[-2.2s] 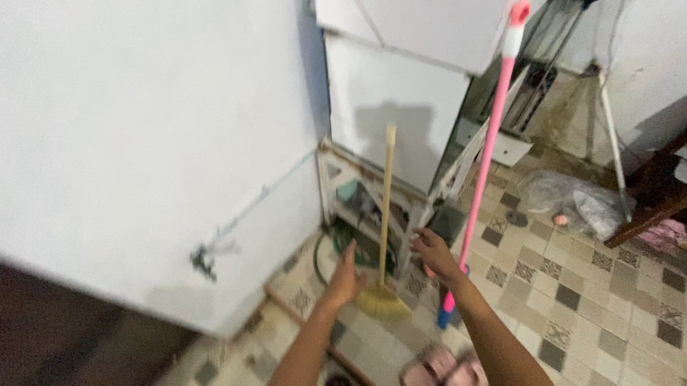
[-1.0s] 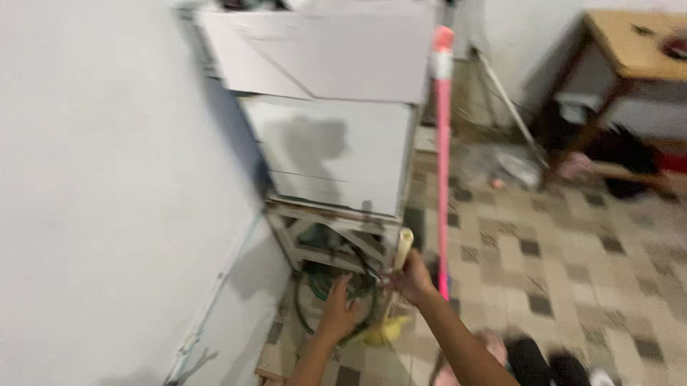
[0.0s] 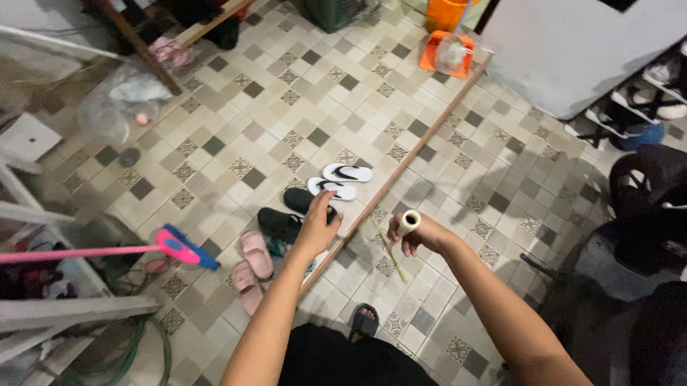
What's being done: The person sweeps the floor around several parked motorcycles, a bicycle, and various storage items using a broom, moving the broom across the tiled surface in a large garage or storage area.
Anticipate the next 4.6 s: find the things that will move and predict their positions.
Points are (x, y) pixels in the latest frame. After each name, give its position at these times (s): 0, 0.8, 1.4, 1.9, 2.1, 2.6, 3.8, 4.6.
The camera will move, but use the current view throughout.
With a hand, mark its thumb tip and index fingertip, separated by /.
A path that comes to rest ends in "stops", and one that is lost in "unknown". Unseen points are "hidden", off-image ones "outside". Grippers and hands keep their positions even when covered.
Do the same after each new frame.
yellow broom with pale wooden handle: (397, 238) (430, 221) (470, 177) (512, 177) (500, 154) (555, 136) (552, 39) (567, 8)
left hand: (340, 216)/(334, 191) (403, 190)/(402, 169) (426, 123)/(429, 109) (439, 103)/(442, 92) (447, 92)/(449, 82) (506, 57)/(506, 48) (545, 19)/(545, 14) outside
right hand: (394, 221)/(398, 237) (449, 241)/(445, 245) (481, 196)/(482, 200) (508, 178)/(507, 181) (500, 166)/(501, 168) (558, 138)/(555, 139) (561, 47)/(561, 49) (579, 14)/(575, 12)

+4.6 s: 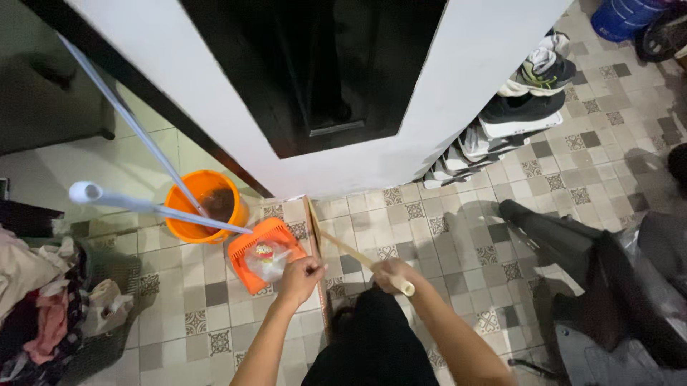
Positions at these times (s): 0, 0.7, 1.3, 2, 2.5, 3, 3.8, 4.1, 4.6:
yellow broom with pale wooden handle: (352, 252) (456, 221) (506, 234) (466, 194) (464, 197) (483, 224) (539, 268) (550, 306) (506, 266)
left hand: (325, 268)/(315, 272) (374, 206)/(373, 203) (439, 188)/(442, 184) (445, 157)/(447, 154) (450, 161)/(451, 159) (461, 159)/(464, 158) (475, 187)/(478, 186) (483, 196)/(485, 197) (497, 229)/(501, 231)
right hand: (375, 263)/(370, 270) (471, 235)/(470, 239) (512, 257)/(506, 257) (464, 221)/(457, 220) (459, 228)/(452, 226) (470, 245)/(465, 247) (522, 280)/(518, 277) (539, 312)/(535, 316) (476, 282)/(470, 274)

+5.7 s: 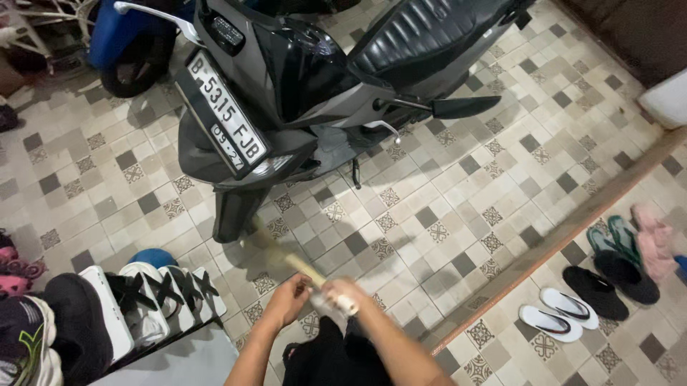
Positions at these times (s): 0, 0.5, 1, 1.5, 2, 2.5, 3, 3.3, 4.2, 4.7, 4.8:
yellow broom with pale wooden handle: (297, 264) (363, 253) (422, 253) (371, 286) (397, 301) outside (457, 315) (423, 308) (522, 306) (554, 237) (547, 233)
left hand: (309, 291)/(307, 282) (310, 286)/(308, 279) (326, 264)/(326, 255) (305, 224)/(310, 215) (343, 246)/(350, 240) (360, 262)/(367, 257) (360, 253)/(365, 247) (391, 252)/(395, 245) (469, 245)/(467, 237) (494, 196)/(491, 190) (493, 189)/(490, 183)
right hand: (323, 289)/(321, 290) (381, 294)/(376, 292) (424, 281)/(425, 286) (390, 315)/(388, 318) (369, 350)/(363, 357) outside (435, 336)/(430, 331) (419, 350)/(414, 347) (549, 343)/(550, 353) (545, 271)/(548, 271) (542, 270)/(541, 269)

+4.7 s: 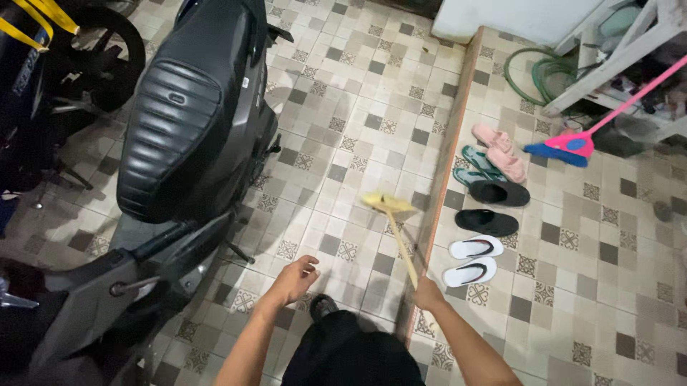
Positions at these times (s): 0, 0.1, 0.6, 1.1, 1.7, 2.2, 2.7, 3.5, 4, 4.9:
yellow broom with pale wooden handle: (404, 250) (395, 251) (329, 241) (296, 200) (308, 126) (311, 175) (336, 138) (379, 140) (401, 121) (400, 101)
left hand: (316, 274)/(315, 262) (312, 265)/(311, 256) (280, 270)/(277, 260) (281, 236)/(277, 234) (284, 234)/(279, 234) (289, 206)/(283, 203) (304, 198)/(299, 197) (325, 170)/(321, 168) (345, 143)/(342, 141) (343, 93)/(344, 92)
right hand: (412, 289)/(416, 284) (407, 294)/(409, 289) (355, 250)/(358, 253) (331, 200)/(333, 202) (326, 140)/(329, 142) (334, 172)/(336, 175) (367, 155)/(369, 158) (413, 159)/(413, 161) (412, 142)/(413, 146) (397, 99)/(392, 101)

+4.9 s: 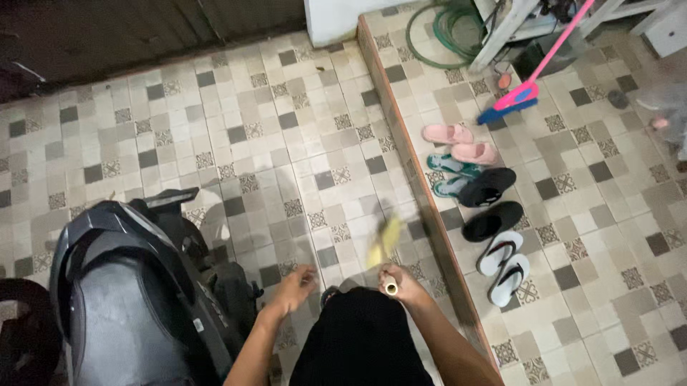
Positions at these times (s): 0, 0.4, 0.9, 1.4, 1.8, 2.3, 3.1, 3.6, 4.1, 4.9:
yellow broom with pale wooden handle: (386, 259) (399, 247) (348, 215) (407, 179) (367, 124) (371, 116) (331, 73) (365, 49) (331, 13) outside
left hand: (317, 280)/(314, 270) (306, 269)/(305, 259) (297, 272)/(294, 265) (317, 219)/(312, 213) (337, 175)/(330, 172) (335, 139)/(329, 134) outside outside outside (301, 40)/(296, 52)
right hand: (383, 260)/(378, 264) (412, 280)/(409, 286) (353, 231)/(356, 233) (391, 195)/(393, 200) (387, 142)/(388, 145) (377, 127)/(379, 130) (331, 84)/(333, 88) (361, 72)/(363, 80) (349, 23)/(351, 29) outside

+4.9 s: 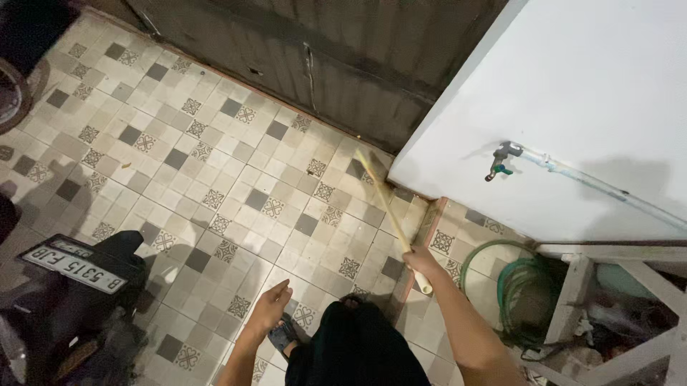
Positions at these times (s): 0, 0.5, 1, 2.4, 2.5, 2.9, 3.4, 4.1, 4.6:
yellow broom with pale wooden handle: (393, 221) (388, 218) (390, 221) (354, 174) (350, 188) (303, 256) (356, 152) (367, 156) (255, 259)
left hand: (290, 290)/(287, 281) (286, 294)/(283, 288) (282, 291)/(281, 282) (257, 244)/(256, 238) (268, 241)/(267, 237) (284, 222)/(280, 217) (265, 252)/(262, 248) (265, 238)/(263, 235) (181, 302)/(191, 295)
right hand: (401, 256)/(402, 259) (392, 251)/(395, 254) (400, 258)/(402, 261) (365, 217)/(367, 216) (365, 231)/(372, 222) (331, 258)/(336, 259) (374, 169)/(376, 171) (380, 170)/(384, 171) (283, 260)/(289, 260)

